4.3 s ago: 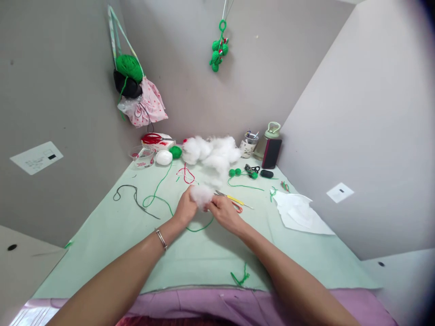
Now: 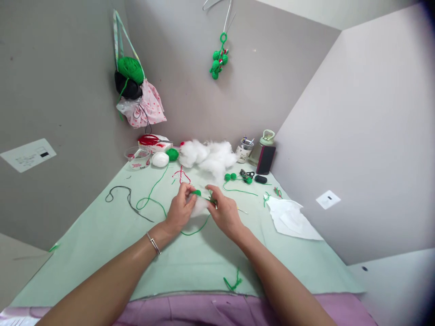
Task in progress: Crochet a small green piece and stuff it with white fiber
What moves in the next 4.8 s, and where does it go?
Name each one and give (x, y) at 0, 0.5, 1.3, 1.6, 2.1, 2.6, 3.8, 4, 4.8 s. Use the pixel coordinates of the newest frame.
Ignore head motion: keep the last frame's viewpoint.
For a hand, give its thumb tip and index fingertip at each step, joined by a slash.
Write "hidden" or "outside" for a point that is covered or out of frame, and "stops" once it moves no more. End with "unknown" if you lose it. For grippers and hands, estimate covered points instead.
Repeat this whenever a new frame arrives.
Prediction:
small green crochet piece: (197, 193) (191, 187) (200, 194) (201, 196) (203, 195) stops
left hand: (199, 193)/(195, 193) (192, 189)/(188, 186) (200, 198)/(196, 193) (202, 197)/(197, 196) (205, 196)/(198, 197) stops
right hand: (208, 203)/(205, 194) (230, 180)/(234, 181) (210, 195)/(213, 192) (203, 203)/(209, 209) (206, 198)/(210, 207) (206, 206)/(208, 205) (206, 206)/(209, 209) (210, 205)/(211, 207) (208, 203)/(211, 206)

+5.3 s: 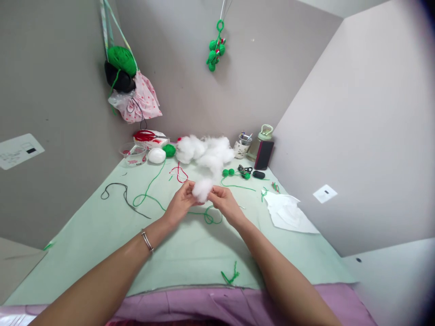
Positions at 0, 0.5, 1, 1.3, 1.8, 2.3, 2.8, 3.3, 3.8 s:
tuft of white fiber stuffing: (202, 189) (194, 191) (204, 185) (206, 185) (199, 187) (196, 185) (194, 183) (198, 186) (202, 187)
left hand: (206, 193)/(199, 190) (195, 186)/(194, 182) (202, 195)/(199, 189) (205, 201)/(201, 190) (201, 192)/(199, 186) (196, 186)/(196, 183) (195, 185)/(198, 183) (198, 188)/(199, 186) (198, 183)/(203, 191)
right hand: (206, 195)/(208, 202) (196, 204)/(205, 209) (206, 195)/(209, 200) (208, 194)/(210, 200) (197, 203)/(204, 210) (197, 198)/(199, 204) (209, 186)/(213, 189) (197, 195)/(201, 205) (204, 198)/(208, 203)

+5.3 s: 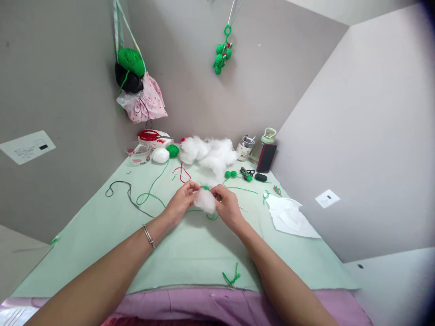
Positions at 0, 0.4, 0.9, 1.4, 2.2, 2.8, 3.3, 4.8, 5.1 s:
right hand: (210, 197)/(211, 200) (209, 199)/(205, 201) (208, 199)/(214, 206) (206, 207)/(209, 208) (206, 202)/(210, 207) (207, 200)/(214, 205) (203, 198)/(210, 207) (206, 202)/(209, 206) (203, 199)/(207, 206)

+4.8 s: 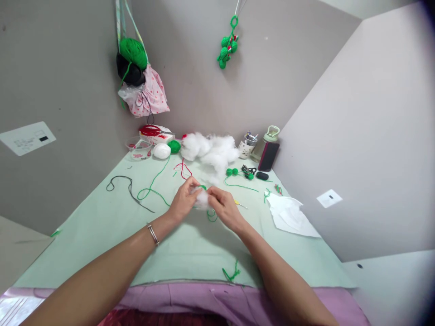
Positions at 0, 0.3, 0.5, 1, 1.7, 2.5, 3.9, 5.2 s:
small green crochet piece: (203, 187) (202, 187) (202, 186) (203, 187) (208, 189) (198, 179) (207, 188) (207, 189)
left hand: (206, 186)/(202, 188) (204, 185)/(203, 184) (203, 185)/(200, 186) (205, 189)/(201, 188) (209, 190)/(205, 191) (201, 184)/(196, 177) (211, 192)/(205, 189) (209, 193)/(207, 190)
right hand: (208, 199)/(210, 203) (205, 196)/(208, 202) (211, 187)/(213, 192) (267, 155)/(271, 155) (267, 155)/(272, 156) (208, 183)/(204, 189) (214, 198)/(213, 199) (213, 198)/(215, 202)

